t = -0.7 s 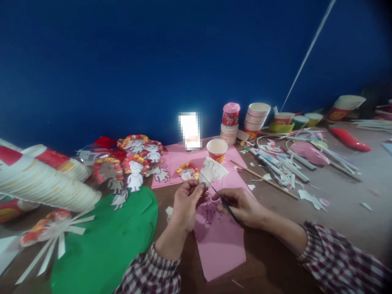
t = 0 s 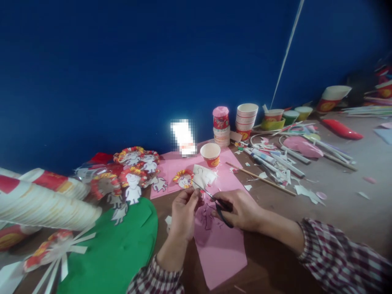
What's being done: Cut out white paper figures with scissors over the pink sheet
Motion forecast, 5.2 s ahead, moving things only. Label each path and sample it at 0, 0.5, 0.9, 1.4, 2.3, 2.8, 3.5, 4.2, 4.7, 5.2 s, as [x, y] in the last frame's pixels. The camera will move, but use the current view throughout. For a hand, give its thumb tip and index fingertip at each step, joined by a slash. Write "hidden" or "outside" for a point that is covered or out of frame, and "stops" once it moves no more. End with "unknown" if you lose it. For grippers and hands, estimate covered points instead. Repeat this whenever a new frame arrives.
white paper piece with a drawn figure: [203, 177] [197, 179] [193, 182] [193, 181] [191, 182] [192, 182] [193, 187] stops
right hand: [214, 212]/[221, 212] [217, 211]/[222, 212] [217, 211]/[221, 211] [218, 211]/[220, 212] [218, 210]/[222, 211] [217, 210]/[222, 211] [220, 210]/[216, 208] [222, 209]/[225, 212] [222, 209]/[224, 212] [219, 208]/[220, 211]

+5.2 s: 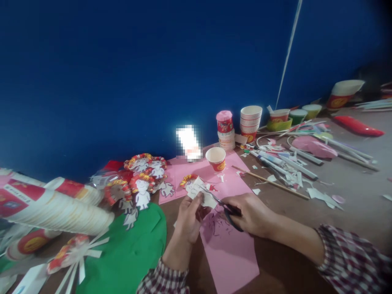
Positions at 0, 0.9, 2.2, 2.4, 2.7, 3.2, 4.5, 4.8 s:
black-handled scissors: [221, 204] [222, 205] [222, 205] [223, 205] [223, 205] [225, 206] [225, 212] [226, 213]
white paper piece with a drawn figure: [201, 193] [206, 196] [207, 196] [207, 196] [207, 196] [206, 194] [205, 197] [207, 198]
left hand: [203, 193]/[202, 192] [209, 195]/[208, 194] [208, 196]/[206, 195] [208, 197]/[205, 196] [207, 196]/[205, 196] [203, 193]/[206, 195] [207, 197]/[211, 196] [208, 198]/[213, 197]
right hand: [227, 213]/[228, 216] [230, 215]/[226, 213] [229, 215]/[230, 216] [229, 215]/[229, 217] [228, 216]/[228, 218] [219, 216]/[229, 216] [217, 223]/[224, 220] [218, 224]/[224, 220]

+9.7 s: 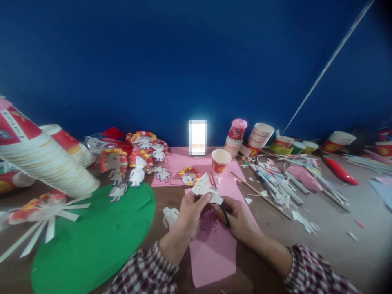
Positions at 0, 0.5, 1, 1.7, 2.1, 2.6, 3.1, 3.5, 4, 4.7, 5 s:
black-handled scissors: [222, 206] [224, 200] [223, 202] [220, 204] [232, 195] [233, 193] [231, 193] [234, 187] stops
white paper piece with a drawn figure: [206, 189] [197, 182] [197, 180] [200, 177] [200, 185] [210, 201] [213, 194] [219, 184] stops
left hand: [211, 193]/[211, 190] [202, 186]/[202, 183] [199, 188]/[198, 187] [200, 188]/[198, 182] [194, 184]/[193, 178] [205, 193]/[211, 186] [215, 189]/[218, 179] [218, 195]/[216, 189] [218, 196]/[213, 197] [215, 195]/[211, 195] [214, 195]/[211, 196]
right hand: [213, 209]/[218, 213] [218, 203]/[215, 200] [215, 208]/[213, 202] [215, 212]/[211, 206] [226, 195]/[219, 193] [225, 199]/[221, 190] [225, 199]/[221, 188] [229, 193]/[228, 182] stops

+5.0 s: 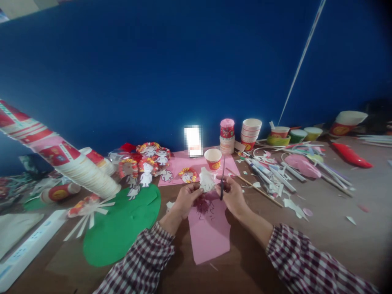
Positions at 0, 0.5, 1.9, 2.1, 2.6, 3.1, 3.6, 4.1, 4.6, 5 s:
black-handled scissors: [222, 182] [222, 182] [208, 199] [208, 198] [205, 200] [206, 199] [205, 198] [207, 197] [206, 196] [207, 193]
white paper piece with a drawn figure: [206, 180] [207, 180] [193, 186] [195, 188] [196, 190] [196, 189] stops
left hand: [204, 189]/[203, 189] [206, 189]/[205, 188] [192, 179]/[192, 178] [191, 179]/[193, 179] [191, 180]/[192, 182] [191, 181]/[192, 182] [190, 180]/[190, 178] [196, 185]/[193, 181] stops
right hand: [216, 186]/[216, 178] [215, 187]/[216, 178] [204, 206]/[201, 203] [204, 204]/[205, 207] [201, 207]/[208, 210] [200, 209]/[207, 209] [205, 206]/[205, 207] [207, 202]/[209, 204] stops

